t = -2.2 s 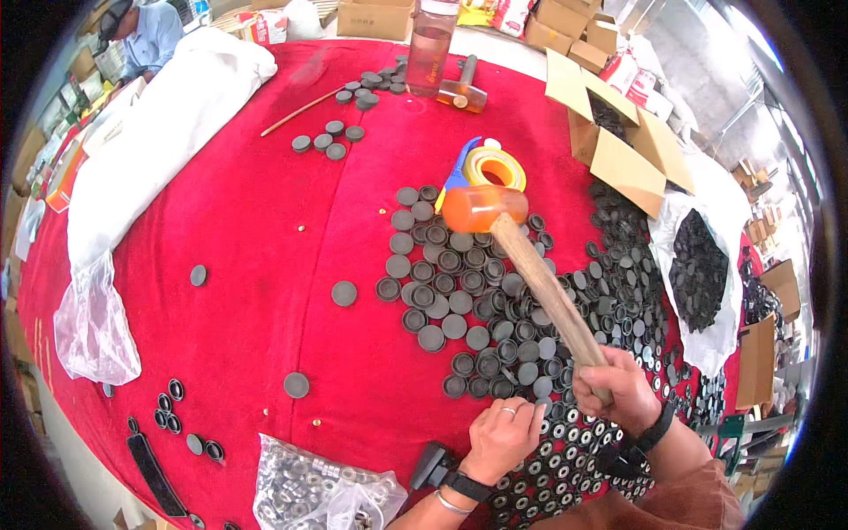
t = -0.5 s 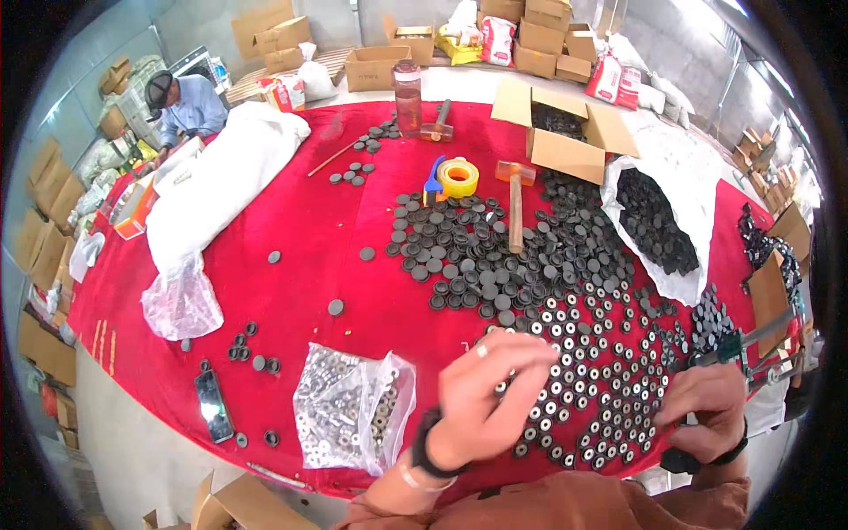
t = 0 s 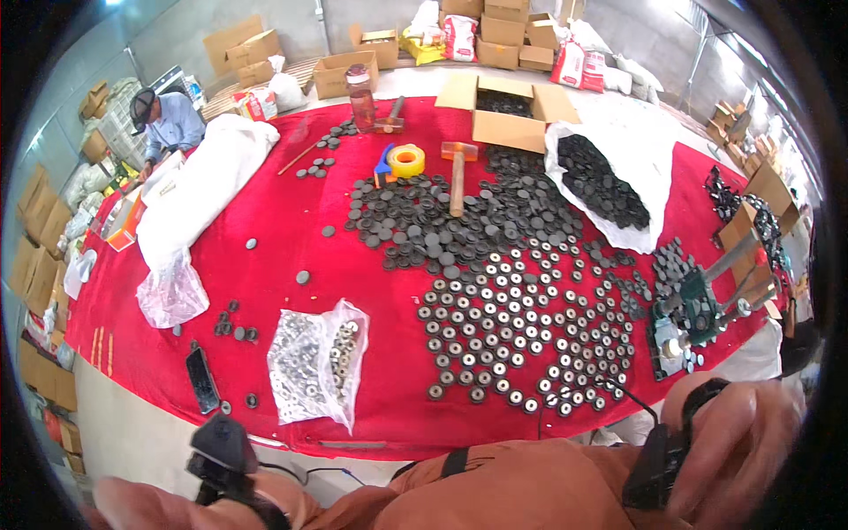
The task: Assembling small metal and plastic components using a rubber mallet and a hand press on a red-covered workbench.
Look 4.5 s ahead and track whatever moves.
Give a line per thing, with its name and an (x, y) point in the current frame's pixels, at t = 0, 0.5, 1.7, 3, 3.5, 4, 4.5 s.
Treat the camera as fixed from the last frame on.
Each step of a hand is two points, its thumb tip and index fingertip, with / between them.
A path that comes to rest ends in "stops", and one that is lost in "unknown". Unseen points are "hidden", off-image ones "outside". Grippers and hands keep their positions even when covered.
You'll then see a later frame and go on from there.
right hand: (710, 503)/(721, 490) (724, 454)/(735, 429) (664, 377)/(664, 355) (707, 365)/(708, 331) (700, 381)/(708, 345) (573, 400)/(577, 391) (682, 471)/(695, 420)

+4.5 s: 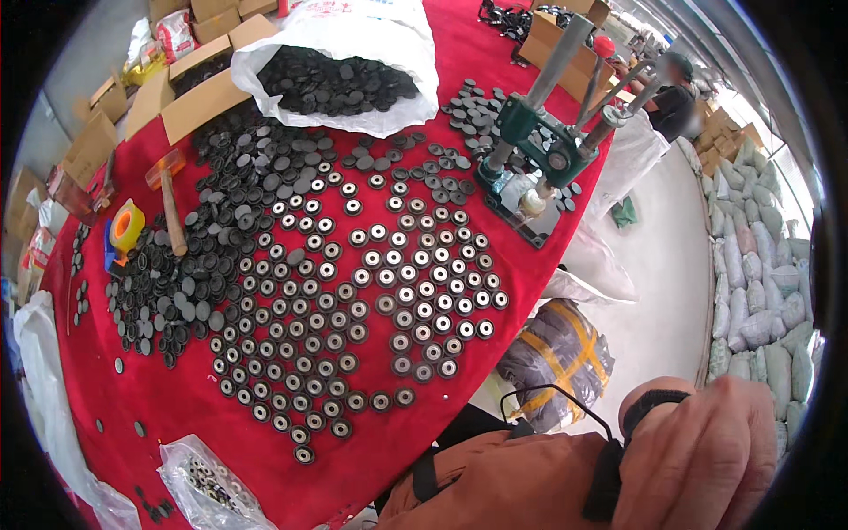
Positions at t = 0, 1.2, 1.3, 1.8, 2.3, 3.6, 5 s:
right hand: outside (392, 397)/(388, 370) (393, 397)/(388, 371) (391, 414)/(393, 387) (433, 388)/(447, 376) (465, 349)/(464, 283) (341, 241)/(327, 216)

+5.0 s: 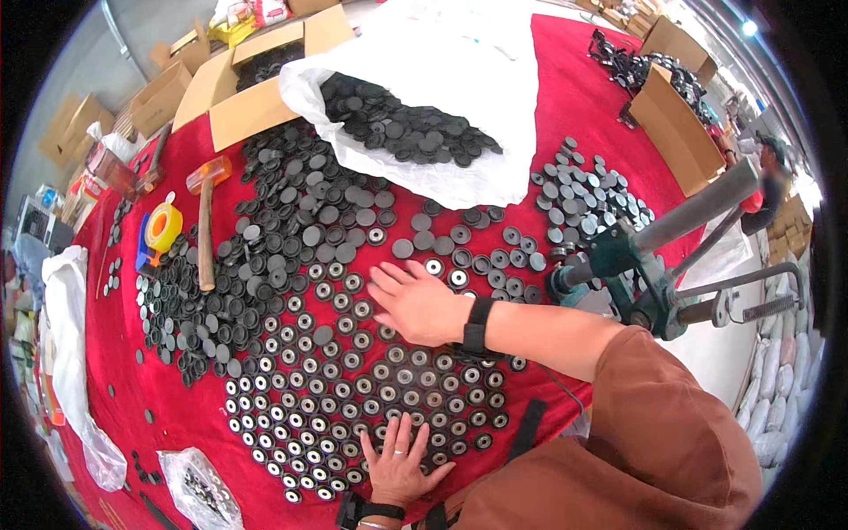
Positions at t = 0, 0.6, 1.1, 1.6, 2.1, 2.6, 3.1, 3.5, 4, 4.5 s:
round black plastic cap: (323, 335) (323, 335) (326, 276) hidden hidden hidden hidden hidden hidden hidden
right hand: (377, 321)/(369, 285) (351, 338)/(338, 306) (333, 286)/(330, 283) (328, 281)/(328, 274) (321, 310)/(323, 302) (302, 337)/(284, 326) (310, 276)/(307, 260) (290, 263)/(295, 249) (281, 312)/(279, 297) (278, 316)/(271, 309)

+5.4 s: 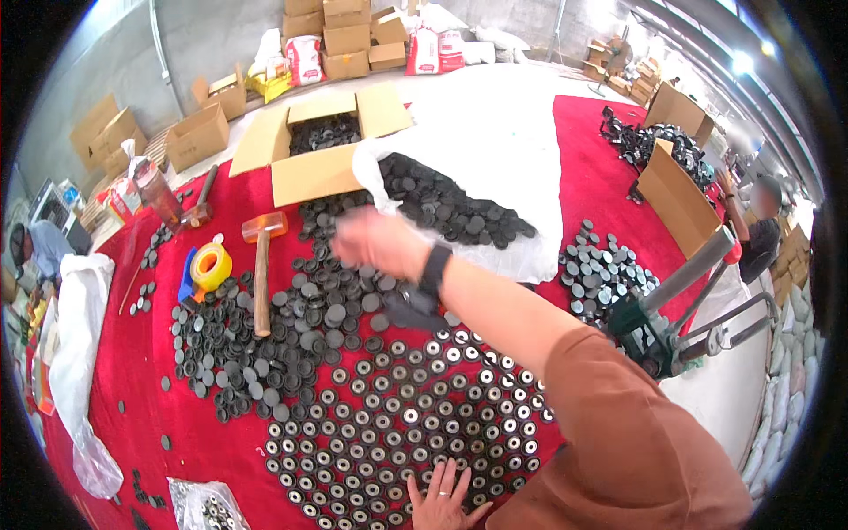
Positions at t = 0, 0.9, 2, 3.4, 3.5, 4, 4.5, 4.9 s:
orange rubber mallet with wooden handle: (262, 264) (262, 264) (262, 264) (244, 259) stops
pile of black plastic caps: (292, 313) (292, 313) (292, 313) (292, 313) (305, 309) (318, 297) (325, 295) (345, 284)
black disc with metal insert: hidden (423, 306) (401, 348) hidden hidden hidden hidden hidden
left hand: (491, 505)/(467, 469) (486, 508)/(462, 476) (489, 505)/(465, 474) (236, 316)/(226, 311) (274, 309)/(266, 303) (277, 285)/(277, 275) (345, 302)/(333, 287) (322, 269)/(321, 269)
right hand: (338, 249)/(335, 242) (425, 319)/(426, 310) (409, 367)/(409, 351) (554, 468)/(558, 461) (553, 469)/(557, 462) (545, 479)/(550, 471) (544, 480)/(550, 473) (538, 478)/(544, 470)

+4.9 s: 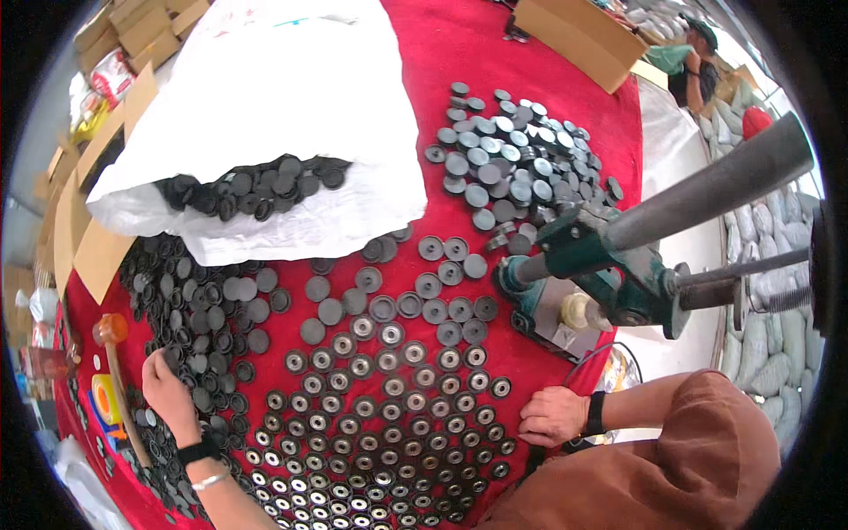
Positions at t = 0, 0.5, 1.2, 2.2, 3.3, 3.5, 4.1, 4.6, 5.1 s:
pile of black plastic caps: (192, 351) (178, 386) (178, 374) (170, 380) (176, 404) (174, 398) (187, 411) (181, 413) (163, 430)
left hand: (165, 349)/(168, 345) (430, 302)/(418, 285) (215, 296)/(211, 297) (254, 315)/(217, 291) (167, 421)/(151, 414) (164, 402)/(151, 393) (222, 526)/(210, 528) (194, 491)/(178, 496) (249, 467)/(224, 444)
right hand: (523, 439)/(525, 431) (528, 435)/(529, 428) (529, 434)/(535, 427) (531, 433)/(534, 426) (539, 422)/(537, 416) (538, 424)/(537, 418) (544, 416)/(540, 413) (540, 409)/(539, 407) (536, 410)/(537, 408)

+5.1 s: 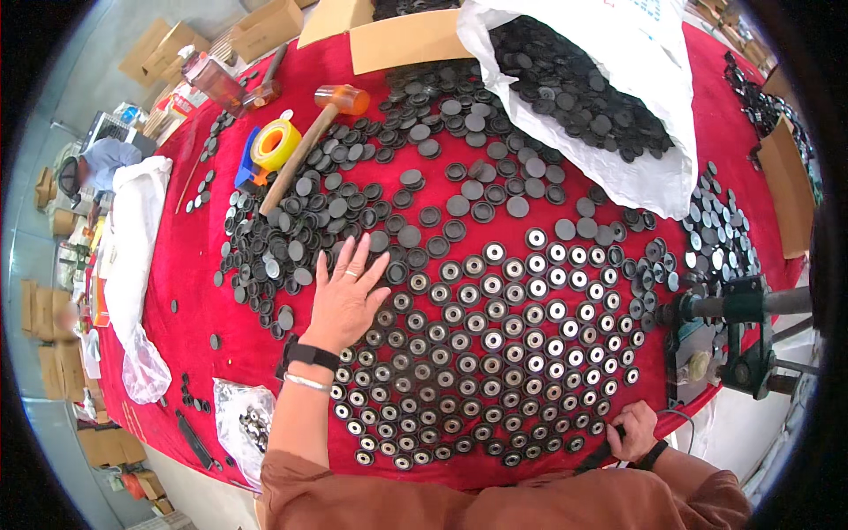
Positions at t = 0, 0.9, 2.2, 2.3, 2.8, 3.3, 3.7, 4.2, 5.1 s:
pile of black plastic caps: (338, 199) (331, 189) (333, 185) (332, 185) (364, 171) (360, 167) (359, 153) (367, 159) (353, 167)
left hand: (376, 292)/(378, 256) (308, 299)/(300, 272) (341, 245)/(337, 236) (333, 243)/(330, 238) (476, 220)/(481, 179) (427, 235)/(434, 201) (406, 179)/(401, 157) (555, 117)/(544, 92) (347, 175)/(328, 163)
right hand: (610, 429)/(616, 425) (608, 427)/(614, 424) (604, 431)/(611, 426) (604, 431)/(611, 425) (598, 433)/(606, 429) (595, 438)/(603, 434) (593, 444)/(601, 439) (593, 462)/(593, 454) (593, 462)/(598, 454)

